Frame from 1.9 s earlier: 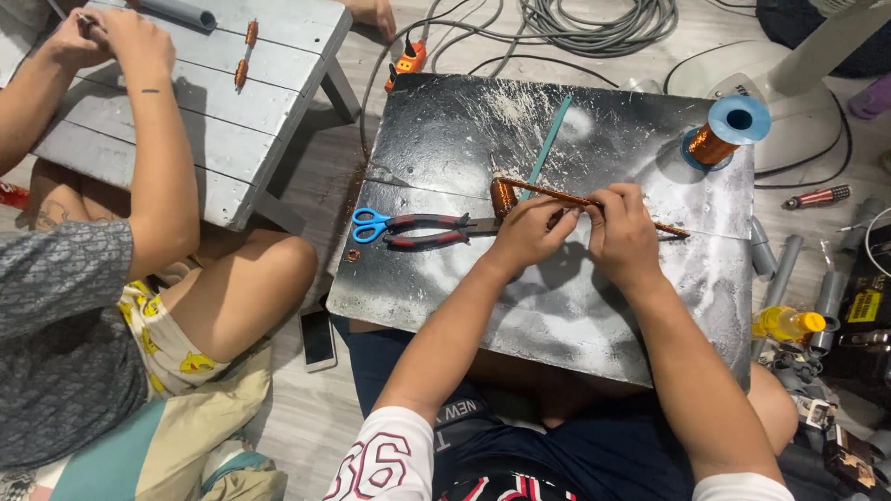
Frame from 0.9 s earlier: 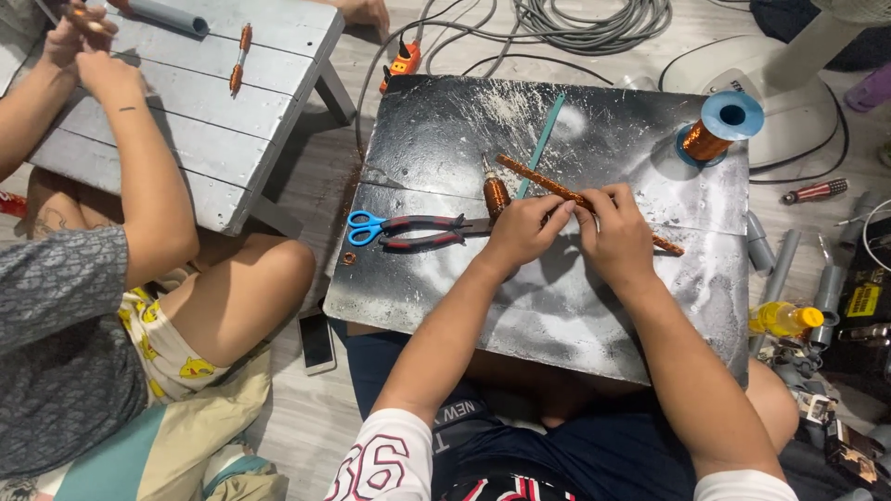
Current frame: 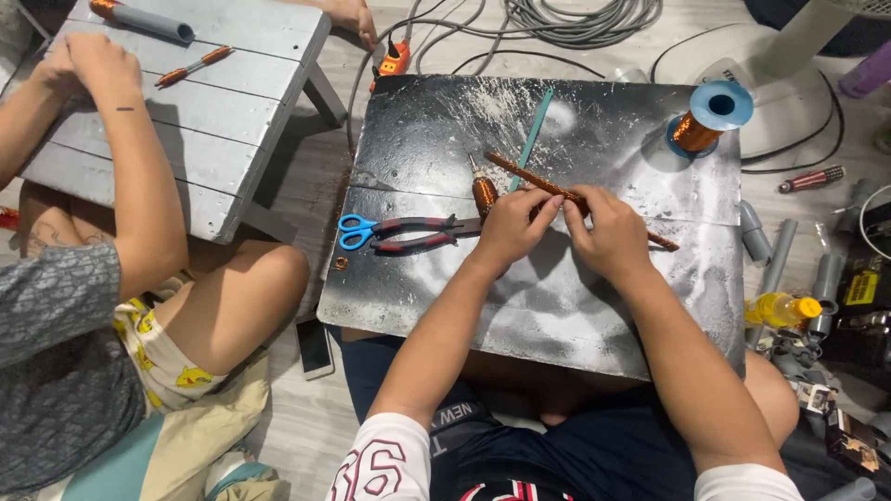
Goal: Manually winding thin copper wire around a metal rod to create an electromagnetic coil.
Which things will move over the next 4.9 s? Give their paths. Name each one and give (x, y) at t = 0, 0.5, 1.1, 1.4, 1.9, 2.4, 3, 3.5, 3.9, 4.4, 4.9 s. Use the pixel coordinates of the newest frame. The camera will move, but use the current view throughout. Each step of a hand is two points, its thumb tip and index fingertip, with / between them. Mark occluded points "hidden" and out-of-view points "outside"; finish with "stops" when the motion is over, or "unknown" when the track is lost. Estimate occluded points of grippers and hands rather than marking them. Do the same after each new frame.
left hand: (564, 200)/(558, 205) (558, 202)/(559, 201) (559, 205)/(562, 200) (564, 208)/(556, 214) (557, 204)/(550, 223) (558, 199)/(555, 213) (554, 193)/(538, 218) (555, 197)/(537, 214) (553, 198)/(539, 197) stops

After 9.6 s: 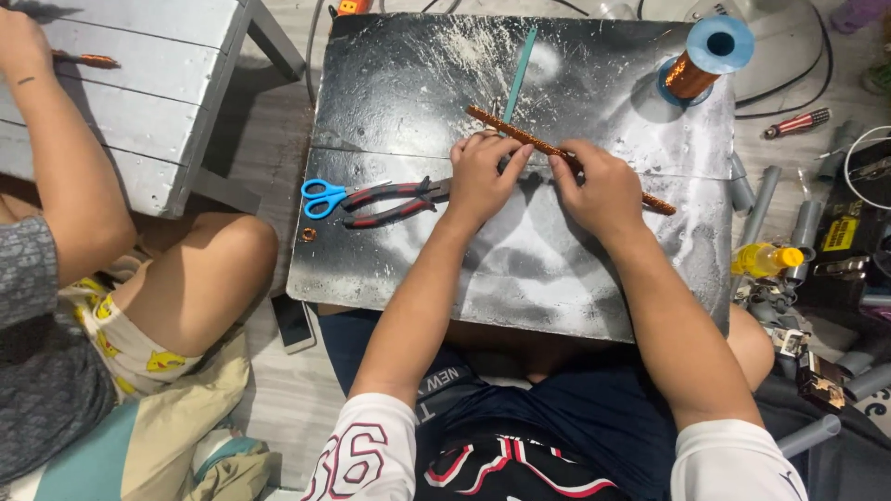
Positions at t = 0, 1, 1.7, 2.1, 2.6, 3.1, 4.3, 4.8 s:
long flat stick wrapped in copper wire: (571, 159) (571, 153) (586, 146) (580, 156) (582, 166) (580, 156) (589, 165) (595, 157)
right hand: (553, 157)/(559, 149) (556, 152)/(563, 144) (574, 144)/(584, 142) (563, 159)/(568, 139) (556, 161)/(568, 160) (557, 151)/(566, 147) (565, 158)/(550, 138) (559, 152)/(568, 147)

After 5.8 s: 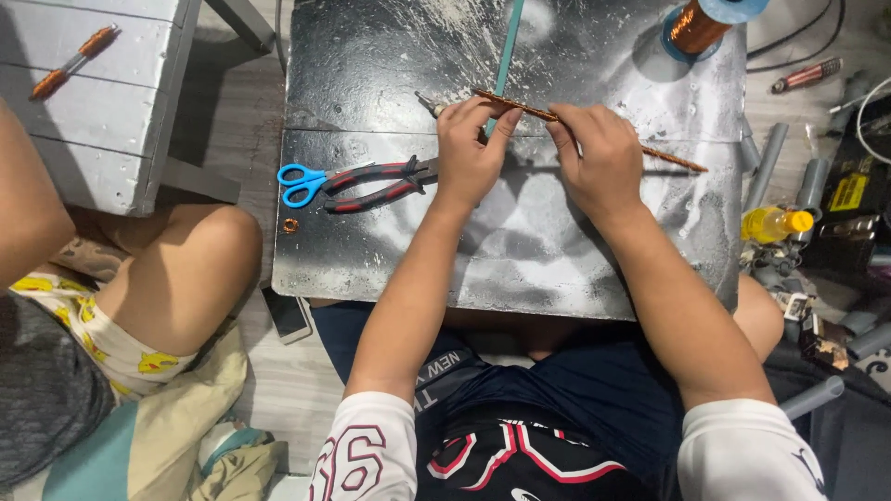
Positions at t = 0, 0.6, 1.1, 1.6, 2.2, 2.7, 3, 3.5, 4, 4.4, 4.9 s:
left hand: (518, 107)/(517, 114) (517, 112)/(477, 58) (512, 109)/(505, 87) (507, 110)/(499, 85) (512, 113)/(502, 84) (514, 110)/(489, 73) (513, 113)/(500, 81) (513, 113)/(503, 84) (518, 112)/(508, 86) (516, 112)/(505, 80) (513, 118)/(503, 77)

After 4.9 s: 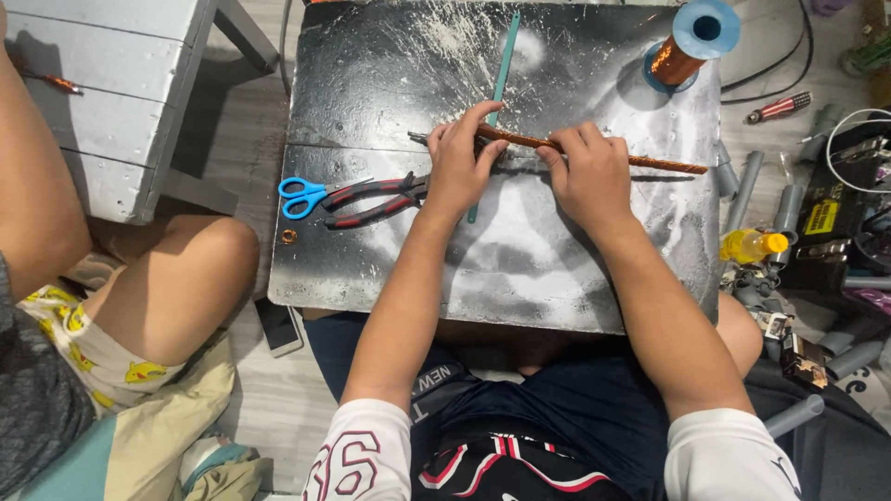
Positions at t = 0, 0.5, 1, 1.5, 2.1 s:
long flat stick wrapped in copper wire: (590, 152) (627, 139) (542, 64) (493, 53) (472, 45)
short thick copper coil with metal tip: (479, 150) (479, 150) (479, 150) (485, 166) (491, 171)
left hand: (507, 143)/(499, 104) (516, 148)/(517, 140) (473, 116)/(487, 116) (451, 117)/(465, 111) (447, 117)/(462, 112)
right hand: (538, 146)/(550, 144) (546, 138)/(558, 136) (491, 194)/(512, 150) (507, 174)/(507, 154) (519, 164)/(523, 165)

